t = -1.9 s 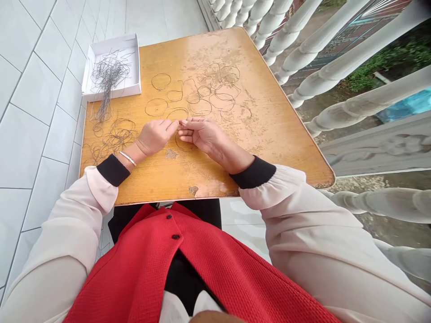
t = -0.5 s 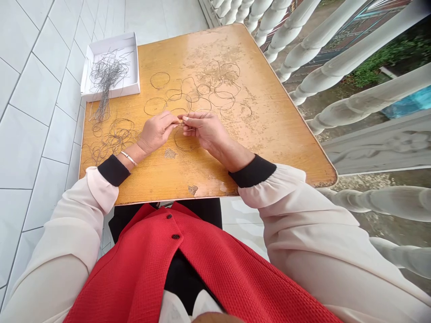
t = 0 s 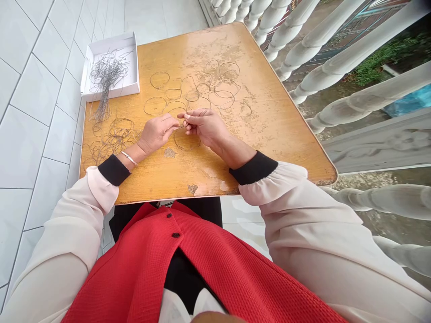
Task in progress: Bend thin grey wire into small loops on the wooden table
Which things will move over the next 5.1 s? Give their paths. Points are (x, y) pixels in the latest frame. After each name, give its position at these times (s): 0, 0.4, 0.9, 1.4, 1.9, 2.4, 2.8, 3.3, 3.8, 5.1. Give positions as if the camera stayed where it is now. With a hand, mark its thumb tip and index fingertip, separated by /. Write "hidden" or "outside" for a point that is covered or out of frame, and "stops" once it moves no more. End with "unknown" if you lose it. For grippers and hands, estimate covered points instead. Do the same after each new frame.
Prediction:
thin grey wire loop: (182, 122) (180, 120) (182, 122) (177, 123) (173, 128) (174, 125) (175, 128) (174, 131) (172, 131) (172, 125)
left hand: (177, 126)/(177, 129) (172, 123)/(173, 126) (176, 126)/(176, 129) (172, 123)/(173, 126) (168, 128)/(169, 130) (171, 126)/(172, 129) (170, 129)/(173, 132) (170, 132)/(172, 135) (166, 132)/(168, 135) (170, 123)/(170, 127)
right hand: (181, 114)/(180, 116) (177, 118)/(181, 121) (180, 120)/(182, 120) (178, 124)/(177, 123) (177, 128)/(173, 131) (176, 126)/(173, 128) (174, 129)/(177, 134) (169, 132)/(177, 136) (175, 132)/(173, 135) (174, 124)/(173, 129)

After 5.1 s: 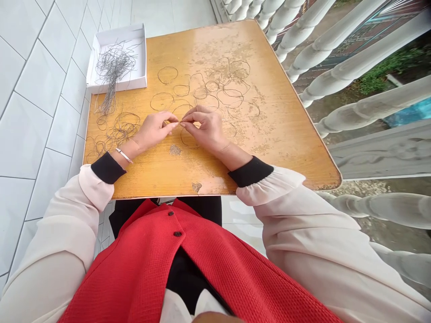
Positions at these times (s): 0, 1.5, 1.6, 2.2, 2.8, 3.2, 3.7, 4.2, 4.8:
thin grey wire loop: (179, 122) (178, 109) (178, 108) (177, 112) (181, 111) (178, 106) (172, 107) (174, 117) (166, 123)
left hand: (177, 120)/(176, 124) (175, 104)/(172, 112) (174, 101)/(171, 110) (173, 105)/(170, 113) (176, 101)/(173, 108) (165, 103)/(171, 105) (161, 102)/(168, 103) (167, 104)/(171, 108) (158, 104)/(163, 103)
right hand: (181, 121)/(179, 126) (180, 121)/(179, 118) (179, 121)/(180, 115) (174, 122)/(178, 125) (178, 113)/(180, 123) (182, 111)/(182, 117) (178, 120)/(178, 119) (175, 127)/(179, 125) (183, 126)/(177, 125)

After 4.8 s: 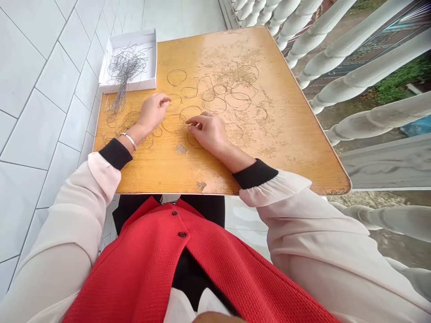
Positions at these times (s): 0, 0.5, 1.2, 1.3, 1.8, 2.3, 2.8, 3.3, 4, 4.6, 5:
thin grey wire loop: (173, 123) (175, 132) (183, 122) (183, 122) (184, 121) (183, 113) (186, 116) (186, 113) (186, 111) stops
left hand: (167, 105)/(171, 104) (171, 144)/(178, 132) (171, 117)/(177, 120) (172, 117)/(179, 119) (174, 117)/(179, 120) (176, 109)/(178, 113) (186, 110)/(182, 119) (187, 103)/(184, 115) (181, 98)/(183, 109) (174, 92)/(176, 106) (178, 98)/(176, 108)
right hand: (190, 127)/(185, 125) (186, 133)/(178, 135) (193, 122)/(190, 120) (190, 123)/(189, 120) (185, 126)/(185, 121) (185, 121)/(184, 118) (182, 122)/(182, 122) (182, 116)/(185, 122) (183, 119)/(184, 122) (186, 114)/(183, 119) (179, 122)/(183, 124)

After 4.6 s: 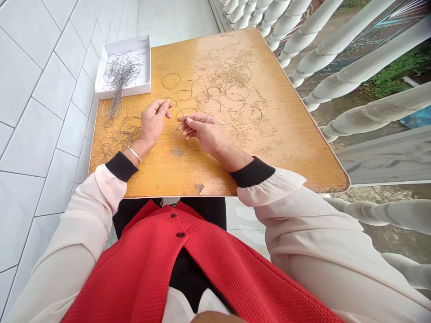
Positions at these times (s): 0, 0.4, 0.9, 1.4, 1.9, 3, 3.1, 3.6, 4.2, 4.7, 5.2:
thin grey wire loop: (178, 110) (178, 112) (183, 121) stops
left hand: (168, 96)/(171, 109) (172, 102)/(171, 111) (181, 117)/(181, 121) (178, 119)/(178, 124) (180, 122)/(180, 125) (178, 120)/(178, 124) (178, 121)/(179, 123) (175, 121)/(178, 123) (175, 120)/(177, 123) (175, 117)/(176, 120) (178, 119)/(179, 120)
right hand: (181, 117)/(178, 122) (175, 125)/(179, 127) (177, 127)/(180, 127) (178, 124)/(178, 128) (180, 123)/(182, 127) (184, 119)/(185, 125) (185, 120)/(184, 125) (187, 120)/(182, 124) (187, 121)/(181, 124) (180, 118)/(181, 124) (177, 122)/(182, 126)

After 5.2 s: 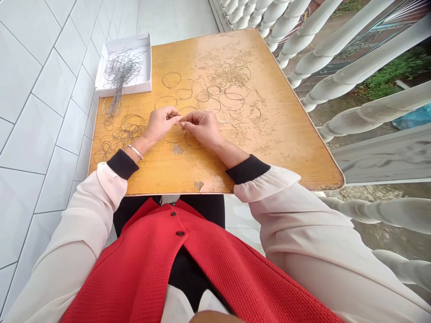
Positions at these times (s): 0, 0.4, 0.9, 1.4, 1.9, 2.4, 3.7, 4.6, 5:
thin grey wire loop: (181, 119) (183, 108) (181, 108) (180, 104) (183, 109) (180, 110) (182, 115) (187, 118) (180, 120)
left hand: (179, 118)/(179, 119) (173, 106)/(173, 106) (170, 99)/(173, 109) (168, 101)/(172, 109) (173, 102)/(177, 107) (170, 104)/(176, 109) (174, 105)/(179, 114) (181, 123)/(181, 125) (175, 125)/(173, 128)
right hand: (177, 121)/(182, 125) (190, 111)/(192, 116) (184, 115)/(188, 118) (187, 109)/(184, 116) (189, 110)/(188, 116) (185, 118)/(184, 115) (188, 110)/(184, 114) (196, 109)/(191, 111) (189, 114)/(187, 116)

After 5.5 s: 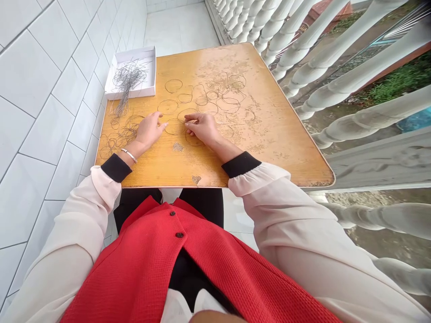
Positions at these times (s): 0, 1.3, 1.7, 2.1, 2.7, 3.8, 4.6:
thin grey wire strand: hidden hidden (151, 126) (156, 107) (157, 118) (155, 127) (178, 144)
left hand: (167, 125)/(166, 119) (135, 129)/(139, 125) (146, 158)/(150, 156) (144, 158)/(148, 156) (140, 117)/(149, 128) (148, 120)/(150, 133) (162, 147)/(166, 150)
right hand: (184, 125)/(182, 119) (167, 119)/(163, 119) (156, 124)/(152, 127) (157, 104)/(157, 106) (167, 114)/(174, 120) (209, 117)/(202, 109) (193, 137)/(190, 143)

